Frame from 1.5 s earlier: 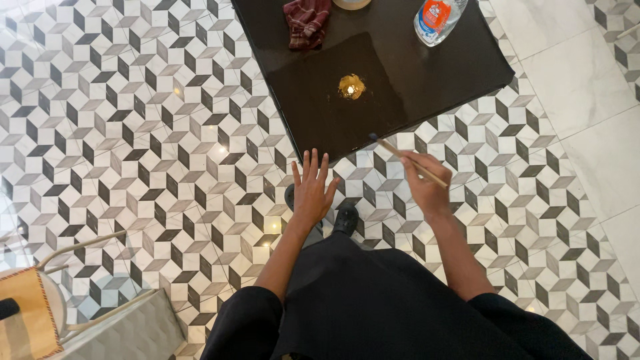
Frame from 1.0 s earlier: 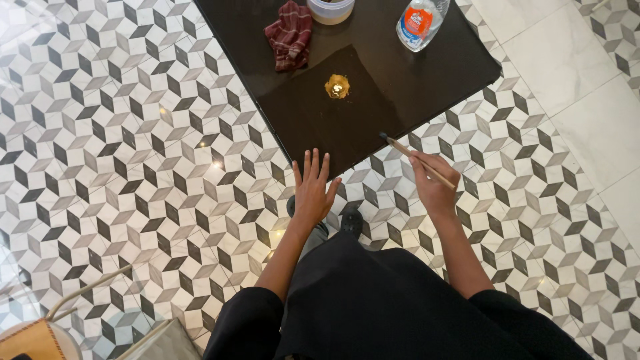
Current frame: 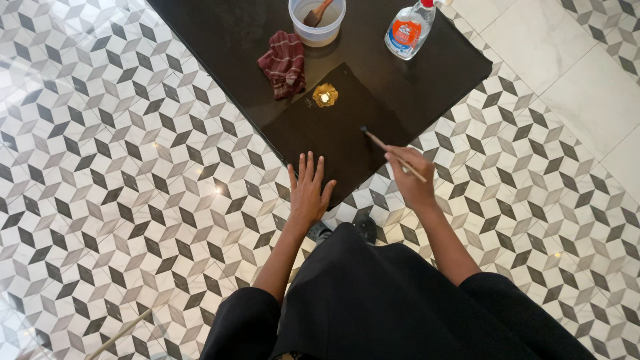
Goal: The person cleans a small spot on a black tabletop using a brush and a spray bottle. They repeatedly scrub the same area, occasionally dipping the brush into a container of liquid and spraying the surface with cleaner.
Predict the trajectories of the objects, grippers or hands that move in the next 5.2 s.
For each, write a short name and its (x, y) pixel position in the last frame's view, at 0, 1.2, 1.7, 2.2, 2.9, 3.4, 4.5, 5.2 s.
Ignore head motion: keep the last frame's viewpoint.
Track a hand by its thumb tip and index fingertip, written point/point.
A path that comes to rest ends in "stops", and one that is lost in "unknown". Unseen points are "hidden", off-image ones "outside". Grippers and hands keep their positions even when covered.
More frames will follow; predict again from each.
long wooden-handled brush: (394, 155) (404, 155) (418, 162) (436, 170) (434, 175) (443, 168) (431, 153) (395, 169)
left hand: (334, 181)/(320, 156) (331, 177)/(317, 153) (332, 176)/(318, 151) (348, 178)/(337, 151) (348, 179)/(339, 152) (348, 179)/(340, 152) (344, 178)/(334, 151) (339, 179)/(327, 152)
right hand: (387, 156)/(388, 149) (397, 156)/(395, 150) (410, 162)/(408, 157) (429, 169)/(430, 161) (428, 175)/(428, 169) (436, 166)/(437, 159) (424, 153)/(423, 146) (392, 166)/(391, 159)

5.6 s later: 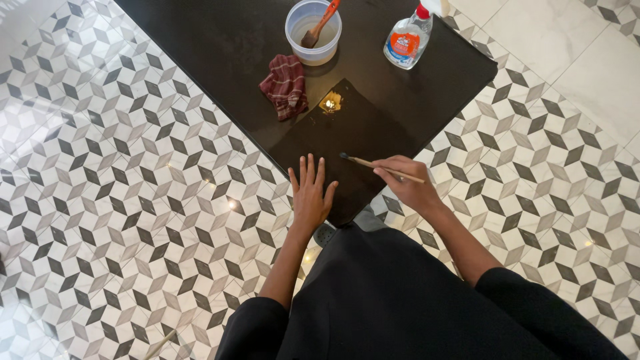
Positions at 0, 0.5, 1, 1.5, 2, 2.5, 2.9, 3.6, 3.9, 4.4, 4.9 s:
long wooden-handled brush: (382, 168) (370, 154) (358, 144) (362, 138) (357, 144) (362, 143) (374, 152) (359, 155) (383, 126) (386, 104) (374, 118)
left hand: (335, 183)/(320, 159) (322, 178)/(306, 155) (315, 182)/(297, 163) (311, 187)/(292, 168) (311, 190)/(291, 170) (311, 192)/(293, 173) (312, 191)/(294, 170) (313, 181)/(296, 160) (318, 174)/(299, 153) (326, 168)/(305, 150) (338, 158)/(315, 140)
right hand: (378, 171)/(376, 164) (364, 154)/(362, 148) (350, 146)/(349, 140) (353, 139)/(352, 133) (349, 145)/(347, 139) (356, 143)/(355, 137) (365, 154)/(363, 149) (357, 156)/(355, 150) (378, 126)/(377, 120) (381, 105)/(379, 98) (371, 121)/(367, 113)

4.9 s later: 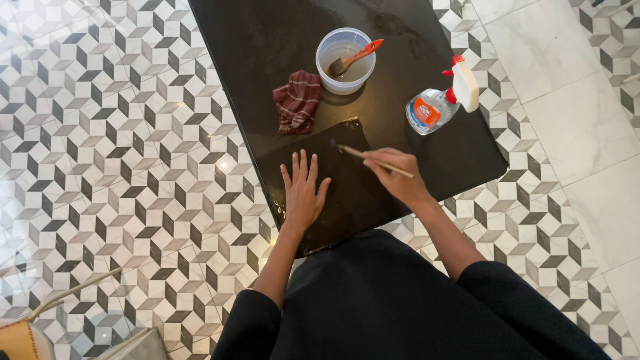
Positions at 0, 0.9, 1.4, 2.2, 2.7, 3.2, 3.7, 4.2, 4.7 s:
long wooden-handled brush: (374, 161) (411, 89) (395, 64) (388, 59) (385, 46) stops
orange-handled paintbrush: (356, 57) (356, 57) (356, 57) (356, 57) (356, 51) (356, 57) (359, 45) (360, 47) (367, 41)
left hand: (328, 180)/(313, 155) (344, 133)/(327, 106) (353, 113)/(337, 84) (355, 119)/(337, 81) (358, 112)/(339, 83) (359, 113)/(341, 82) stops
right hand: (369, 163)/(368, 154) (400, 81)/(398, 84) (389, 57)/(385, 64) (376, 63)/(381, 64) (363, 63)/(365, 56) (365, 57)/(368, 49) (357, 50)/(358, 42) (361, 51)/(361, 46) (367, 47)/(368, 41)

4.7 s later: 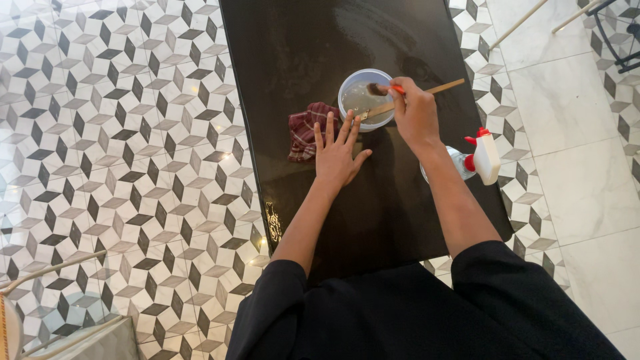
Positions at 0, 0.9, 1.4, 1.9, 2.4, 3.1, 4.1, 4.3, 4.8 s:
orange-handled paintbrush: (391, 89) (398, 86) (402, 88) (404, 104) (378, 182) (341, 225) (312, 244) (342, 233) (343, 239)
left hand: (370, 152)/(357, 116) (372, 153)/(359, 116) (371, 151)/(358, 113) (365, 149)/(353, 110) (312, 213)/(293, 190) (298, 239)/(280, 216) (291, 256)/(273, 231) stops
right hand: (391, 88)/(393, 82) (398, 88)/(395, 79) (403, 90)/(404, 79) (428, 118)/(425, 109) (396, 187)/(391, 178) (348, 233)/(344, 219) (316, 251)/(310, 238) (346, 236)/(344, 225) (346, 242)/(346, 231)

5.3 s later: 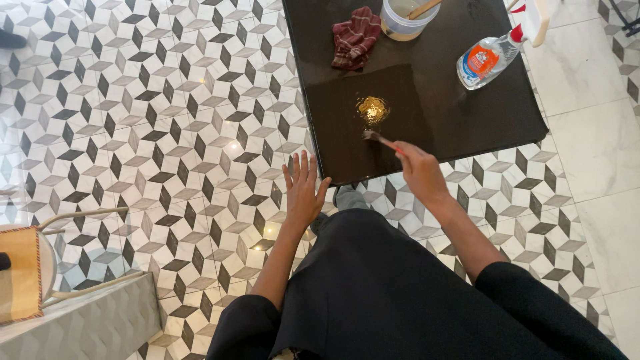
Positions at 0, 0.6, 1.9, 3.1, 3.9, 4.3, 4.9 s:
orange-handled paintbrush: (391, 146) (396, 140) (358, 148) (375, 142) (344, 144) (356, 126) (343, 148)
right hand: (396, 154)/(395, 143) (400, 151)/(397, 137) (363, 156)/(360, 144) (381, 150)/(376, 139) (350, 153)/(344, 142) (358, 135)/(352, 120) (350, 156)/(343, 144)

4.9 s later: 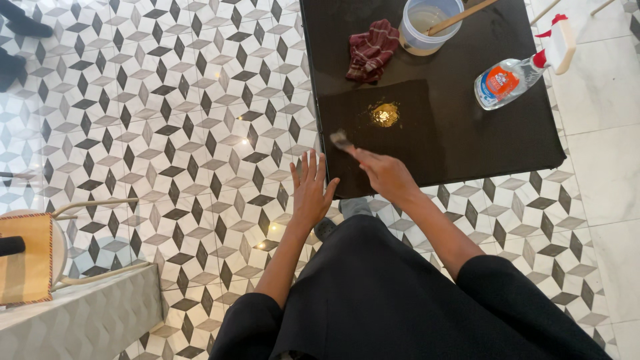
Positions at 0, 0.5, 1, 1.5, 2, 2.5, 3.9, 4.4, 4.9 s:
orange-handled paintbrush: (358, 155) (359, 162) (359, 168) (372, 166) (368, 168) (372, 166) (403, 159) (397, 168) (397, 177)
right hand: (364, 164)/(359, 151) (365, 173)/(361, 157) (369, 180)/(366, 164) (375, 176)/(374, 161) (375, 181)/(372, 161) (379, 180)/(373, 158) (406, 172)/(407, 157) (402, 182)/(401, 167) (403, 191)/(399, 175)

